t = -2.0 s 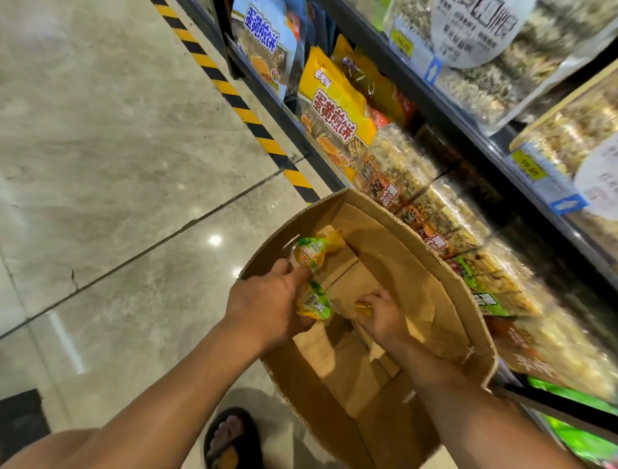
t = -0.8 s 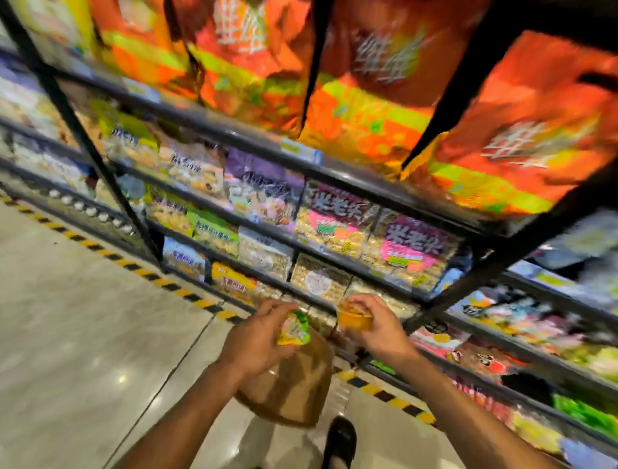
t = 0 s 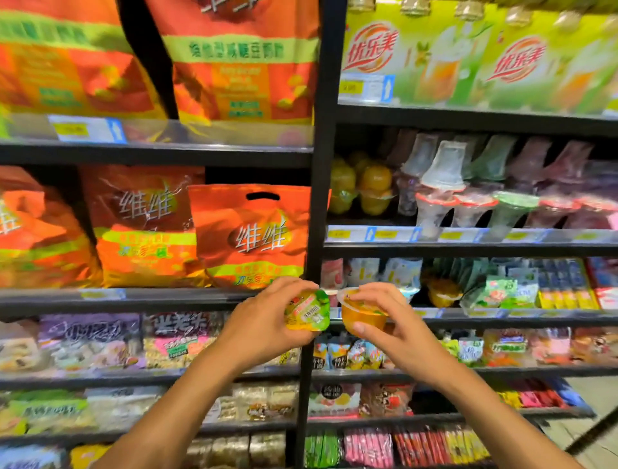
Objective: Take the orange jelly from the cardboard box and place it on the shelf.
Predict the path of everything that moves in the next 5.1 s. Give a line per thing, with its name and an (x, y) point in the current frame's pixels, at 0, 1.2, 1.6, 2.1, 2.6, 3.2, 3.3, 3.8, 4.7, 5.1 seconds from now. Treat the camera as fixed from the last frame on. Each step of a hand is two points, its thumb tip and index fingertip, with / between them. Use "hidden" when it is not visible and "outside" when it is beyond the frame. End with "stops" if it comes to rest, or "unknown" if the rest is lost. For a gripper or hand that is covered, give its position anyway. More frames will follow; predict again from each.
orange jelly cup with orange lid: (362, 312) (347, 214) (346, 212) hidden hidden (342, 217) (342, 217) (342, 217) hidden hidden
orange jelly cup with green lid: (307, 310) (327, 265) (337, 261) (384, 217) (385, 177) (343, 194) (340, 195) (342, 195) hidden hidden
left hand: (316, 330)/(322, 282) (337, 286)/(340, 242) (346, 279)/(350, 235) (401, 230)/(380, 203) (387, 221)/(369, 165) (338, 259)/(337, 229) (339, 261)/(336, 231) (327, 267)/(333, 239) outside/(130, 442) outside
right hand: (359, 322)/(351, 299) (351, 220)/(341, 211) (369, 205)/(363, 195) (395, 233)/(375, 220) (391, 176)/(382, 161) (334, 201)/(342, 176) (332, 203)/(340, 178) (350, 209)/(355, 189) (203, 436)/(201, 420) outside

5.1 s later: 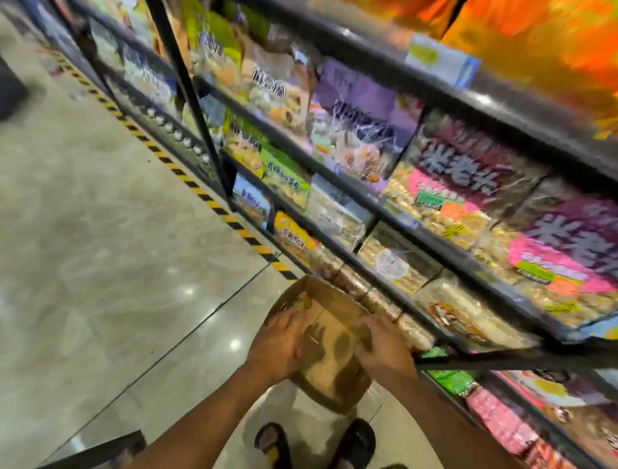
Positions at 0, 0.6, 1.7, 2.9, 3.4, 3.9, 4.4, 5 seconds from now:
orange jelly cup with green lid: hidden (297, 312) (293, 319) (265, 335) (292, 377) (321, 387) (485, 412) hidden
orange jelly cup with green lid: hidden (306, 304) (306, 304) (304, 323) (334, 379) (384, 394) outside hidden
left hand: (311, 344)/(305, 308) (302, 340)/(300, 316) (298, 332)/(291, 306) (275, 345)/(262, 321) (303, 396)/(286, 367) (334, 429)/(319, 356) outside/(512, 363) unknown
right hand: (352, 340)/(352, 324) (328, 335)/(328, 327) (326, 326)/(329, 313) (306, 329)/(306, 317) (334, 391)/(335, 371) (373, 405)/(378, 371) outside unknown

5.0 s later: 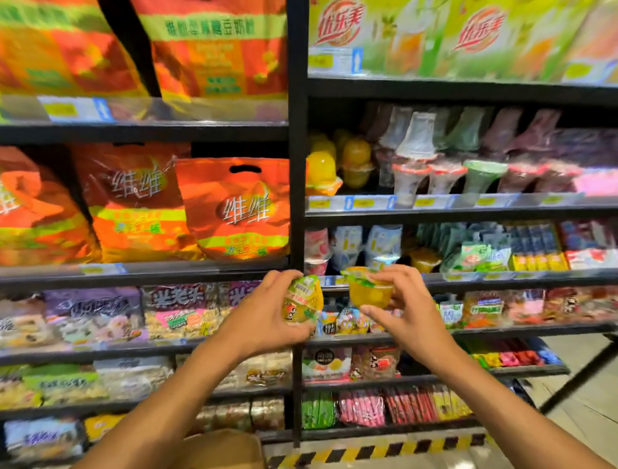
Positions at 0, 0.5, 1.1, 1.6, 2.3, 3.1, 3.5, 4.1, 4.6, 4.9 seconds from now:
orange jelly cup with green lid: (302, 301) (329, 221) (330, 215) (330, 216) (331, 217) (377, 189) (376, 178) (370, 158) (378, 160) (378, 160)
orange jelly cup with green lid: (368, 288) (380, 175) (365, 177) (360, 181) (362, 181) (378, 175) stops
left hand: (316, 326)/(306, 273) (337, 247)/(324, 206) (337, 247)/(325, 205) (337, 248)/(326, 206) (338, 247)/(324, 205) (363, 186)/(368, 189) (346, 164)/(368, 175) (307, 182)/(313, 169) (339, 215)/(327, 178) (351, 216)/(320, 178)
right hand: (364, 310)/(369, 282) (373, 193)/(381, 167) (359, 188)/(364, 168) (360, 190)/(358, 180) (359, 195)/(368, 189) (377, 230)/(377, 188) (379, 207)/(365, 177) (355, 159)/(368, 143) (370, 198)/(376, 178) (367, 204)/(383, 175)

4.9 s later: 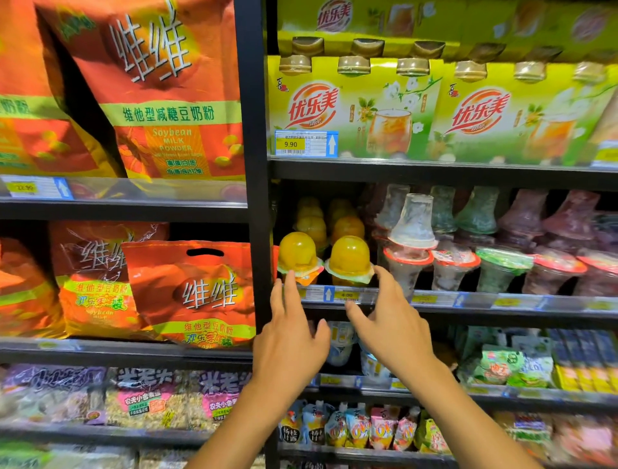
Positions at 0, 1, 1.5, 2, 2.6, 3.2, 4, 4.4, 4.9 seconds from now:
left hand: (324, 315)/(289, 267) (319, 304)/(298, 264) (312, 302)/(302, 260) (309, 293)/(318, 264) (306, 273)/(313, 271) (304, 274)/(313, 269) (372, 293)/(377, 276) (415, 274)/(418, 246) (418, 274)/(421, 244)
right hand: (346, 301)/(369, 265) (350, 276)/(366, 263) (355, 291)/(371, 269) (352, 283)/(350, 275) (353, 278)/(349, 273) (352, 271)/(346, 273) (426, 309)/(420, 304) (478, 284)/(474, 274) (455, 276)/(456, 252)

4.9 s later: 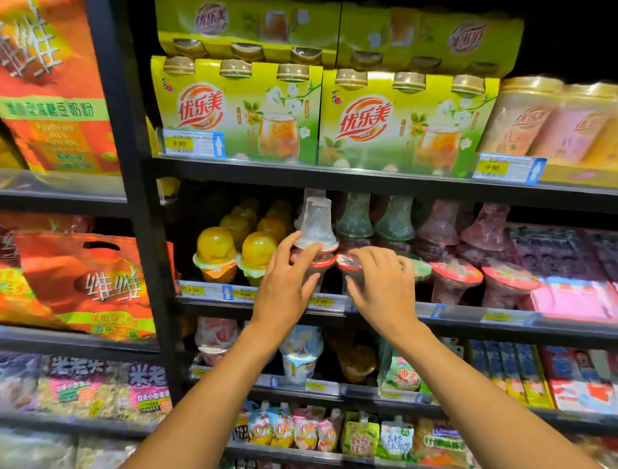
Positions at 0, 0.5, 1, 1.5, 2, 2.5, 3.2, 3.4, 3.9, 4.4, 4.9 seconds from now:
left hand: (315, 277)/(317, 247) (315, 277)/(315, 244) (314, 275)/(316, 244) (315, 276)/(315, 243) (314, 276)/(312, 239) (376, 276)/(383, 247) (404, 287)/(414, 260) (403, 285)/(413, 259) (403, 286)/(412, 260) (451, 277)/(438, 248) (470, 295)/(477, 270)
right hand: (353, 280)/(355, 257) (356, 280)/(356, 256) (356, 278)/(356, 254) (355, 278)/(356, 253) (352, 277)/(356, 250) (392, 277)/(400, 249) (461, 295)/(457, 266) (458, 293)/(454, 265) (457, 292)/(454, 265) (487, 289)/(484, 255) (517, 305)/(516, 270)

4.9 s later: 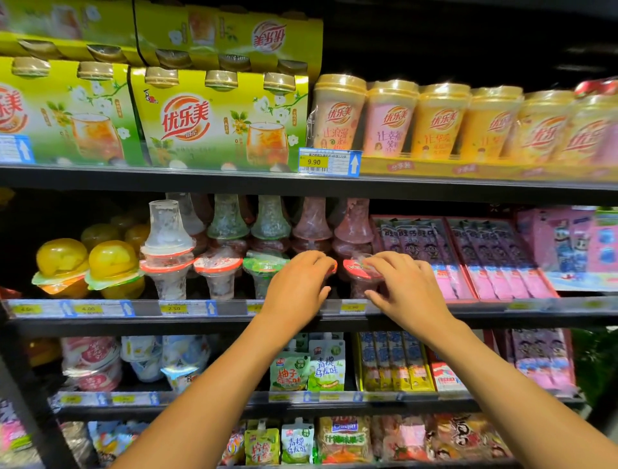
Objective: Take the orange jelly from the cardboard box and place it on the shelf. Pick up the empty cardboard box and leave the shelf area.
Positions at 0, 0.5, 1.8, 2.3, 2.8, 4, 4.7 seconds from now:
left hand: (326, 288)/(331, 263) (310, 287)/(328, 269) (304, 355)/(299, 325) outside outside outside outside
right hand: (369, 294)/(367, 261) (367, 285)/(363, 260) (337, 361)/(334, 337) outside outside outside outside

